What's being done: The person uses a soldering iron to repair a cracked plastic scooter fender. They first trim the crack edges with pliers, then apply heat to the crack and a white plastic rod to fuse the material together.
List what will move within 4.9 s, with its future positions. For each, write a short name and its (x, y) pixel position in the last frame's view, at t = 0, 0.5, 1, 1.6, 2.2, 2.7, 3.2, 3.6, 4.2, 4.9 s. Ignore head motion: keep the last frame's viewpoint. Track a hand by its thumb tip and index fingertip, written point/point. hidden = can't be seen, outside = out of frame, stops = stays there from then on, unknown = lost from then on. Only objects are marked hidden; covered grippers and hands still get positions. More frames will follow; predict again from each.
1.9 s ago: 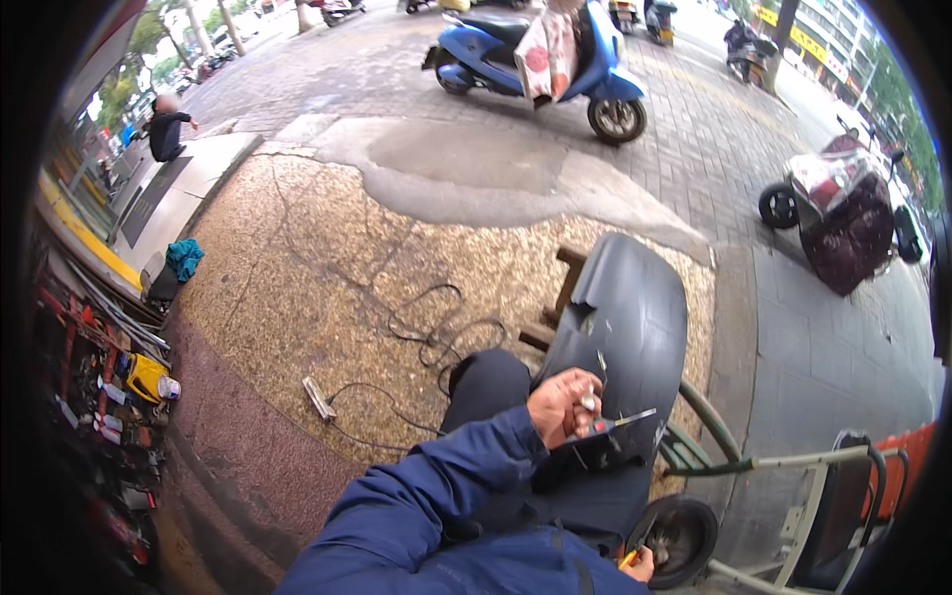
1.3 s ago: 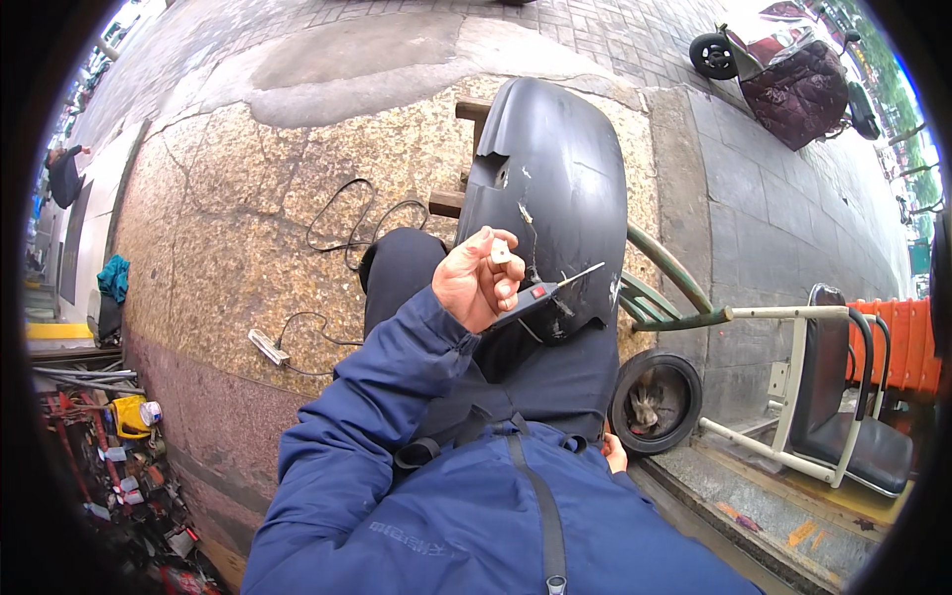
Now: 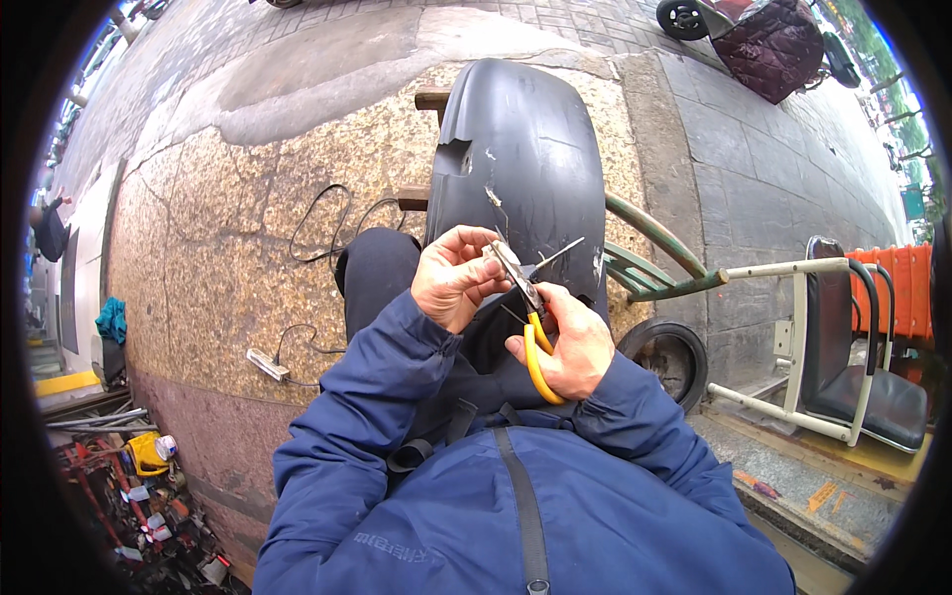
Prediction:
black soldering iron with red switch: (525, 271) (525, 271) (525, 271) (525, 271) (525, 271) (525, 271) (525, 271) (525, 271) (509, 282) (488, 260)
yellow-handled pliers: (533, 315) (532, 316) (531, 314) (535, 317) (535, 317) (537, 317) (537, 318) (581, 322) (633, 382) (594, 440)
left hand: (490, 263)/(493, 235) (487, 259)/(488, 238) (481, 256)/(483, 240) (485, 259)/(482, 242) (484, 260)/(481, 244) (488, 266)/(485, 252) (490, 261)/(483, 251) (488, 260)/(489, 251) (512, 303)/(504, 274) (482, 281)/(483, 247)
right hand: (515, 342)/(536, 289) (516, 339)/(533, 292) (507, 348)/(528, 293) (511, 352)/(532, 296) (515, 348)/(529, 303) (508, 340)/(530, 308) (505, 341)/(523, 302) (538, 337)/(556, 291) (615, 389)/(632, 366) (577, 444)/(594, 430)

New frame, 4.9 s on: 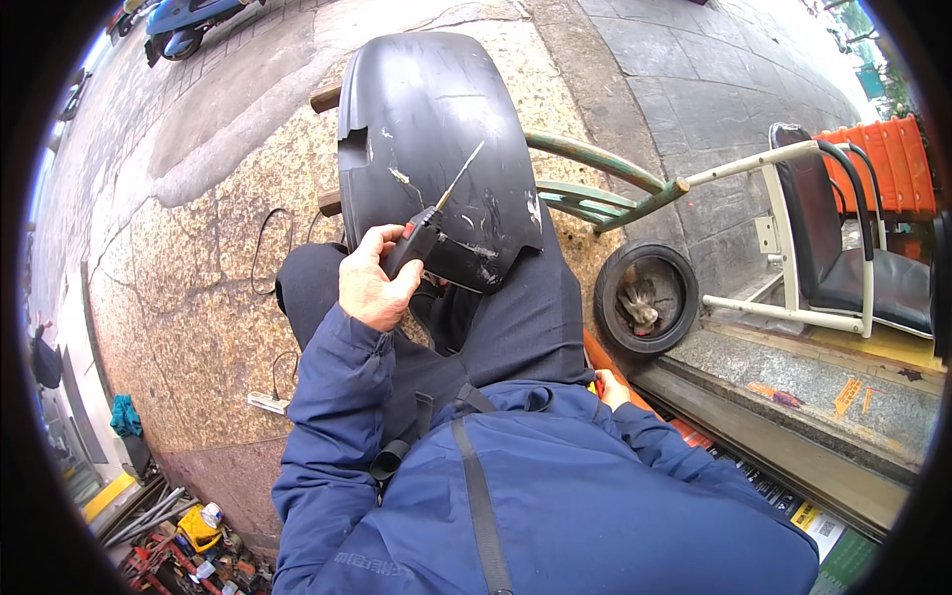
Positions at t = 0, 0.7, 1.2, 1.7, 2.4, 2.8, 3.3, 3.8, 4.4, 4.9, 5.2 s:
dark grey plastic scooter fender with white inside: (439, 155) (439, 155) (439, 155) (439, 155) (439, 155) (439, 155) (439, 155) (439, 155) (433, 142) (437, 136) (435, 133)
black soldering iron with red switch: (416, 241) (396, 230) (400, 231) (427, 241) (409, 237) (438, 236) (418, 243) (419, 243) (438, 253) (444, 254) (445, 247)
yellow-handled pliers: (595, 387) (609, 369) (602, 370) hidden hidden hidden hidden hidden hidden hidden hidden
left hand: (415, 265)/(406, 230) (399, 253)/(389, 225) (403, 253)/(392, 226) (430, 267)/(407, 247) (419, 262)/(395, 242) (425, 270)/(398, 238) (358, 232)/(349, 219) (403, 300)/(394, 284) (345, 193)/(319, 191) (367, 173)/(370, 172) (374, 165)/(371, 163)
right hand: (579, 394)/(593, 375) (588, 397)/(599, 389) (567, 298)/(575, 284) (422, 231)/(424, 239) (417, 267)/(422, 249) (434, 243)/(451, 240) (413, 247)/(433, 228) (401, 260)/(406, 244) (418, 271)/(423, 253) (431, 266)/(433, 255) (428, 263)/(433, 246)

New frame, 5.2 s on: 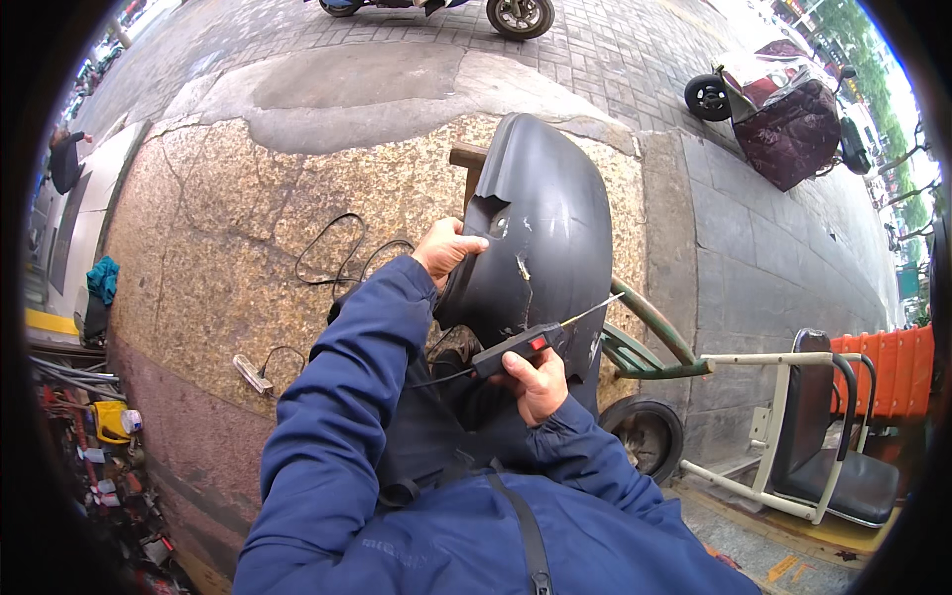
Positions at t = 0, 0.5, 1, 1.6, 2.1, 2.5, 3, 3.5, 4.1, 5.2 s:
dark grey plastic scooter fender with white inside: (538, 238) (551, 241) (566, 244) (590, 210) (503, 228) (479, 243) (477, 251) (476, 257) (478, 251) (482, 247)
black soldering iron with red switch: (524, 348) (530, 364) (530, 379) (531, 383) (525, 389) (525, 384) (594, 367) (584, 330) (572, 332) (524, 271)
left hand: (484, 242)/(481, 238) (530, 252)/(511, 239) (556, 223)/(540, 217) (591, 195)/(575, 195) (498, 244)/(485, 240) (462, 246)/(448, 247) (462, 248)/(446, 240) (458, 271)/(459, 253) (454, 211)/(462, 212) (456, 197)/(478, 208)
right hand: (504, 355)/(508, 340) (503, 385)/(514, 355) (502, 399)/(513, 367) (499, 404)/(509, 374) (496, 411)/(501, 381) (496, 406)/(498, 377) (568, 386)/(575, 342) (565, 350)/(574, 299) (551, 355)/(555, 307) (508, 300)/(501, 232)

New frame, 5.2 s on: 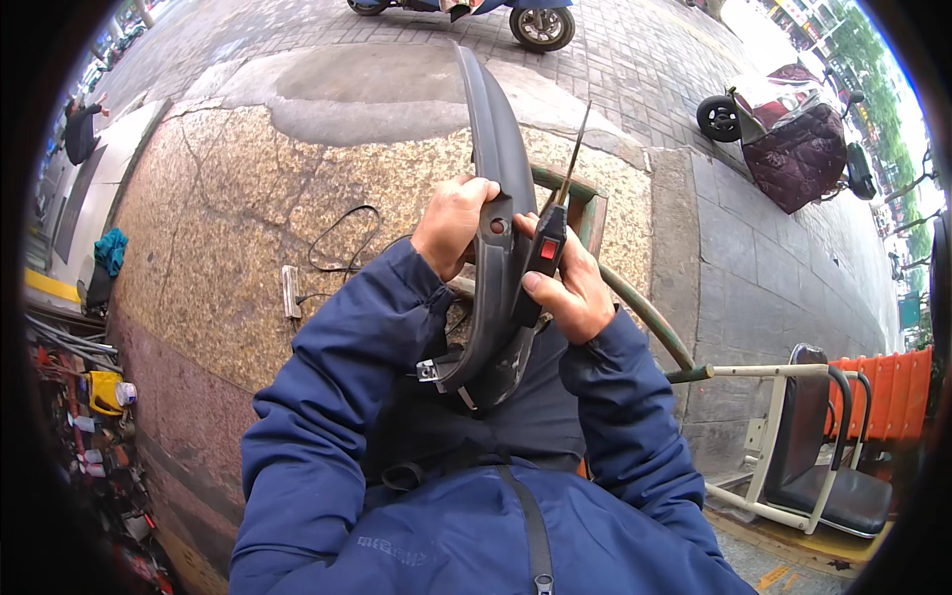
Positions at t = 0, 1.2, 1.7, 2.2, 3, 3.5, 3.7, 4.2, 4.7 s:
dark grey plastic scooter fender with white inside: (501, 238) (498, 242) (500, 238) (513, 232) outside (510, 106) (525, 156) (536, 201) (536, 227)
black soldering iron with red switch: (544, 256) (570, 290) (574, 315) (590, 329) (552, 385) (538, 351) (544, 347) (517, 342) (502, 323)
left hand: (484, 187)/(503, 199) (461, 246)/(494, 208) (464, 233)/(470, 188) (489, 219)/(508, 195) (437, 19)/outside (417, 203)/(414, 160) (430, 228)/(434, 191) (450, 257)/(452, 229) (457, 253)/(452, 242)
right hand: (530, 279)/(524, 221) (555, 310)/(542, 265) (564, 329)/(548, 286) (570, 345)/(566, 308) (525, 402)/(547, 368) (515, 375)/(533, 332) (521, 368)/(547, 322) (504, 367)/(517, 325) (494, 349)/(502, 320)

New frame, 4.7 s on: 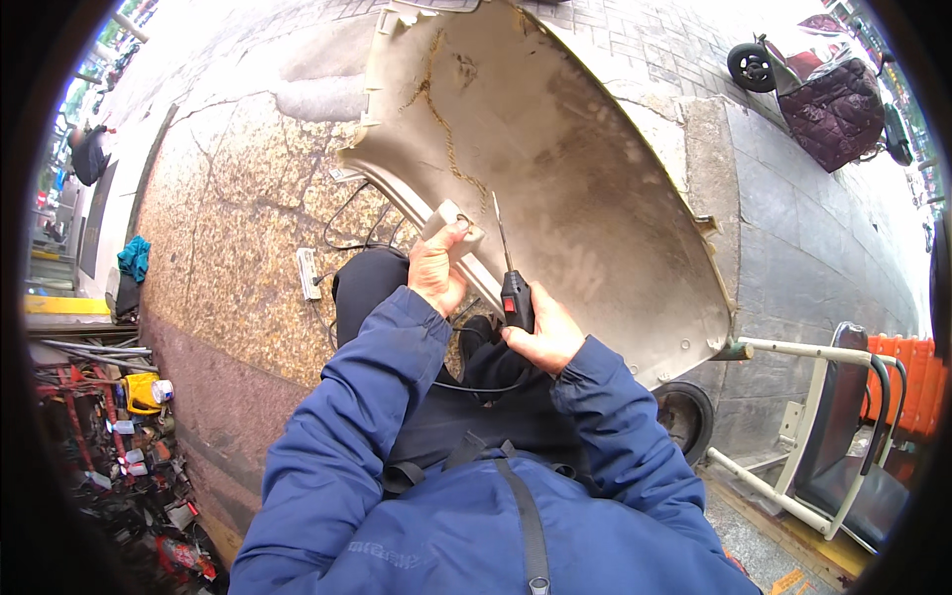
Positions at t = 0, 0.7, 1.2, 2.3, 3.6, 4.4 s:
dark grey plastic scooter fender with white inside: (547, 193) (540, 218) (544, 224) stops
black soldering iron with red switch: (516, 303) (558, 292) (543, 305) (574, 295) (556, 301) (536, 308)
white power strip: (308, 274) (308, 274) (308, 274) (291, 288) (361, 233) (361, 233)
left hand: (462, 228)/(456, 215) (476, 228)/(472, 222) (476, 226)/(475, 219) (422, 368)/(421, 365) (432, 213)/(397, 223) (464, 215)/(470, 214)
right hand: (506, 333)/(517, 298) (538, 313)/(547, 274) (523, 323)/(535, 299) (561, 305)/(564, 282) (539, 325)/(548, 284) (527, 332)/(540, 294)

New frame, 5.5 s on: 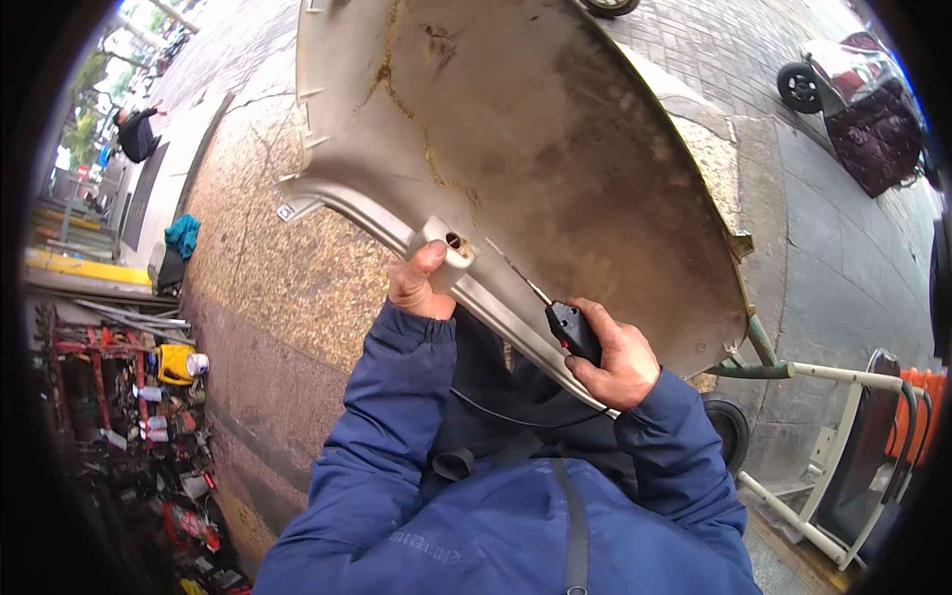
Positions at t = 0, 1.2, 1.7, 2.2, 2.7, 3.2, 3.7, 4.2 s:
dark grey plastic scooter fender with white inside: (528, 178) (474, 207) stops
black soldering iron with red switch: (573, 332) (526, 333) stops
left hand: (433, 247)/(434, 220) (402, 286)/(402, 261) stops
right hand: (573, 363)/(572, 306) (527, 357)/(528, 319) stops

